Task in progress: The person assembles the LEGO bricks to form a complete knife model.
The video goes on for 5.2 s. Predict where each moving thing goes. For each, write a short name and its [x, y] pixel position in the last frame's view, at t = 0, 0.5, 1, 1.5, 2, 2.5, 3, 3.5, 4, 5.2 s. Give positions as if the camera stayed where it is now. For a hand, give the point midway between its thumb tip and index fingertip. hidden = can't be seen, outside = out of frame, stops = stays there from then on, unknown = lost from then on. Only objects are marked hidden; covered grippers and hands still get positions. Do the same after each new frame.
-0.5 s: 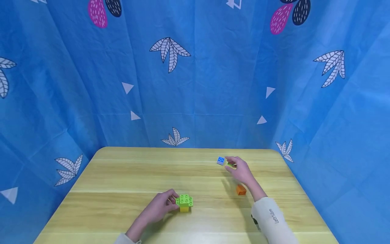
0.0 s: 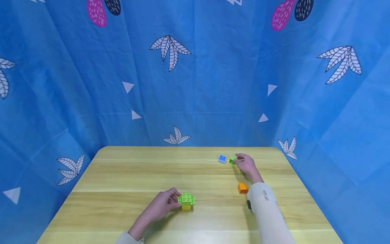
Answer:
small lime green LEGO brick: [233, 161] [233, 161] [231, 160] [226, 160] [220, 163] [214, 166] [209, 173] [201, 181] [196, 189] [190, 197]
right hand: [236, 156] [236, 159] [234, 157] [227, 159] [221, 162] [216, 167] [210, 173] [203, 182] [197, 189] [191, 197]

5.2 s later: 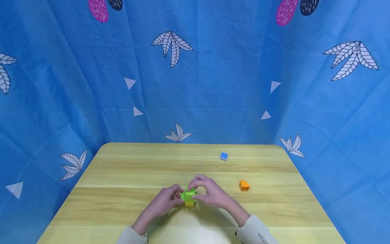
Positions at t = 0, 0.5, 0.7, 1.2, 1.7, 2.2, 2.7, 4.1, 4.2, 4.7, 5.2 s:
right hand: [192, 194] [191, 194] [191, 194] [191, 195] [191, 195] [191, 195] [191, 196] [191, 195] [191, 195] [191, 194] [204, 170]

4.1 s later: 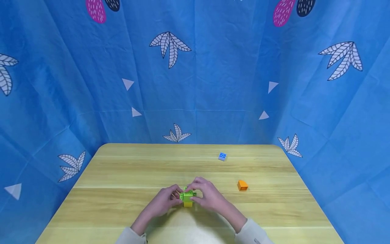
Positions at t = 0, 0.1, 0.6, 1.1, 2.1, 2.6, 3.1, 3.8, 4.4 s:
light blue LEGO brick: [222, 157] [222, 157] [222, 157] [222, 157] [224, 155] [223, 158] [222, 159] [216, 157] [211, 156]
right hand: [189, 195] [189, 195] [189, 194] [202, 171] [222, 152] [221, 156] [220, 157] [215, 156] [211, 155]

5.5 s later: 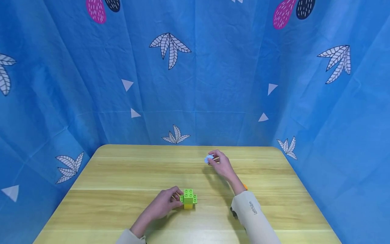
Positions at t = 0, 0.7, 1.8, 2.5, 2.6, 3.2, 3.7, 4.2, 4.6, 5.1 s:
light blue LEGO brick: [208, 159] [206, 160] [206, 165] [202, 173] [201, 174] [193, 187] [189, 190] stops
right hand: [210, 156] [209, 160] [209, 165] [204, 174] [203, 175] [195, 188] [192, 191] stops

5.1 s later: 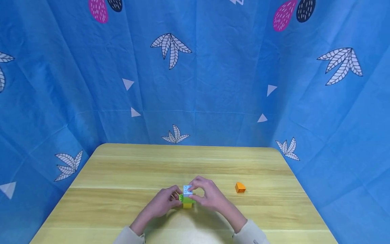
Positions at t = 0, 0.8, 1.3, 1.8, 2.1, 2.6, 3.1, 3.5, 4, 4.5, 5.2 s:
orange sloped LEGO brick: [240, 187] [240, 187] [240, 187] [240, 187] [240, 187] [240, 187] [239, 188] [236, 190] [234, 190] [226, 185] [206, 185]
right hand: [191, 194] [191, 194] [193, 192] [217, 180] [235, 176] [241, 180] [237, 184] [234, 188] [232, 188] [225, 184] [205, 185]

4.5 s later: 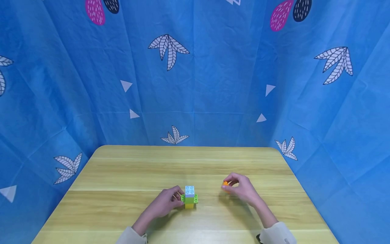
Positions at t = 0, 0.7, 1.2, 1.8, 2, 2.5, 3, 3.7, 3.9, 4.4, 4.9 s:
orange sloped LEGO brick: [225, 185] [205, 186] [194, 186] [191, 186] stops
right hand: [224, 184] [205, 185] [194, 187] [190, 189] [190, 189] [188, 189] [188, 188] [188, 190] [188, 190] [189, 189] [196, 189]

